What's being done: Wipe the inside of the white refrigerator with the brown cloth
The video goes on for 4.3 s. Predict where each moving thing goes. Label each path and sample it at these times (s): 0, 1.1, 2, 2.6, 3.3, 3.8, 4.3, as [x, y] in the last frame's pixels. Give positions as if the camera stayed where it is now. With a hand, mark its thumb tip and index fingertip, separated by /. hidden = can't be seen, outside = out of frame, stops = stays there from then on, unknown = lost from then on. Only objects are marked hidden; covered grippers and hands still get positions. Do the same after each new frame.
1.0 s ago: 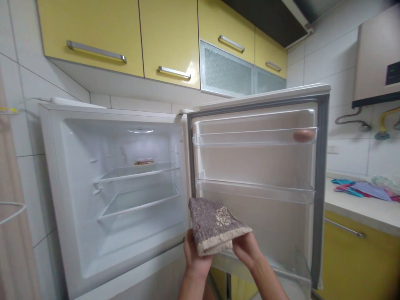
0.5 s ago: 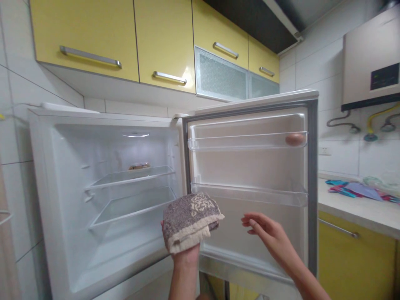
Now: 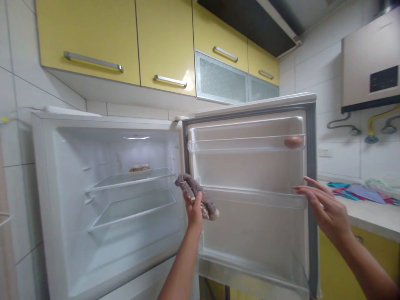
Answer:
brown patterned cloth: [197, 196] [269, 195] [189, 187] [252, 196] [265, 197] [193, 192] [213, 204]
left hand: [198, 191]/[190, 186] [298, 233]/[300, 201] [196, 199]/[189, 183] [263, 215]/[276, 207] [271, 215]/[289, 206] [205, 203]/[196, 188] [204, 194]/[213, 196]
right hand: [306, 195]/[296, 194] [315, 203]/[302, 196] [311, 204]/[300, 197] [309, 202]/[299, 195] [307, 207]/[299, 196] [305, 209]/[299, 198] [303, 210]/[297, 195]

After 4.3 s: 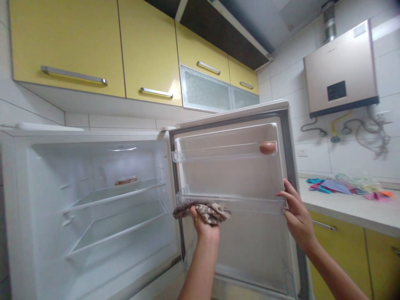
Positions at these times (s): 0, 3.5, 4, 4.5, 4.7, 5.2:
brown patterned cloth: [202, 212] [185, 203] [281, 203] [253, 209] [204, 201] [230, 198]
left hand: [193, 202]/[202, 203] [199, 203]/[188, 193] [301, 212]/[314, 201] [264, 201]/[259, 202] [212, 193]/[212, 195] unknown
right hand: [282, 208]/[275, 195] [295, 187]/[296, 176] unknown

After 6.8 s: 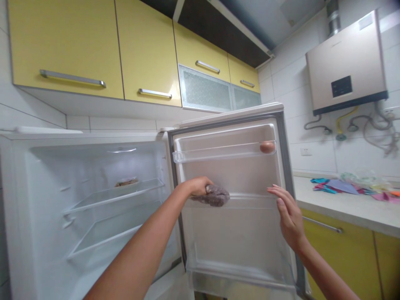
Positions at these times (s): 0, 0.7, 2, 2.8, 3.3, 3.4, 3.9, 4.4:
brown patterned cloth: [211, 196] [250, 187] [239, 178] [253, 176] [250, 176] [243, 176] [196, 177] [208, 178]
left hand: [208, 195]/[213, 196] [255, 191]/[254, 193] [237, 186]/[247, 183] [262, 178]/[266, 169] [255, 184]/[260, 179] [248, 182]/[253, 179] [197, 182]/[205, 179] [209, 186]/[221, 180]

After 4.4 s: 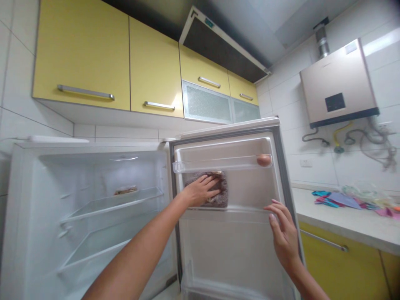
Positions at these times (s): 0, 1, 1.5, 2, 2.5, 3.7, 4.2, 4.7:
brown patterned cloth: [208, 189] [218, 189] [184, 188] [194, 198] [206, 209] [225, 210] [199, 208] [202, 201]
left hand: [208, 198]/[220, 192] [221, 195]/[230, 193] [192, 192]/[193, 190] unknown
right hand: [271, 217]/[265, 212] [273, 218]/[265, 211] [273, 217]/[266, 212] [272, 219]/[266, 213] [281, 222]/[273, 204] [277, 222]/[268, 207] stops

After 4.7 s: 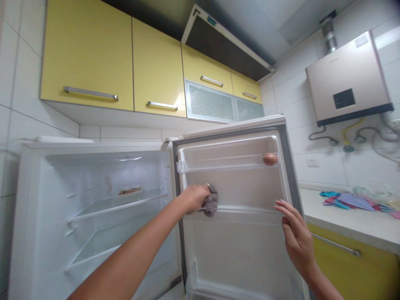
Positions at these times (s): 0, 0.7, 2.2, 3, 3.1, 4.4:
brown patterned cloth: [206, 201] [181, 180] [187, 182] [233, 179] [239, 176] [207, 171]
left hand: [203, 201]/[208, 203] [178, 193]/[176, 183] [177, 170]/[182, 170] [216, 163]/[240, 167] [223, 160]/[248, 165] [179, 176]/[186, 162]
right hand: [283, 222]/[275, 209] [282, 222]/[274, 209] [290, 183]/[292, 167] [218, 204]/[226, 185] [225, 198]/[231, 186] [191, 178]/[187, 158]

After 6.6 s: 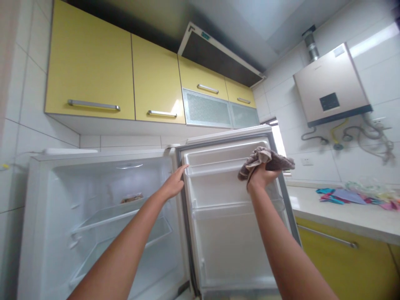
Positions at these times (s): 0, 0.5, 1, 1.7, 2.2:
brown patterned cloth: [240, 168] [270, 165] [203, 172] [232, 166] hidden
white refrigerator door: [238, 213] [238, 211] [232, 210] [228, 206] [227, 206]
left hand: [180, 183]/[189, 166] [180, 183]/[188, 166] [181, 178]/[179, 161] [192, 173]/[193, 165] [193, 173]/[195, 166]

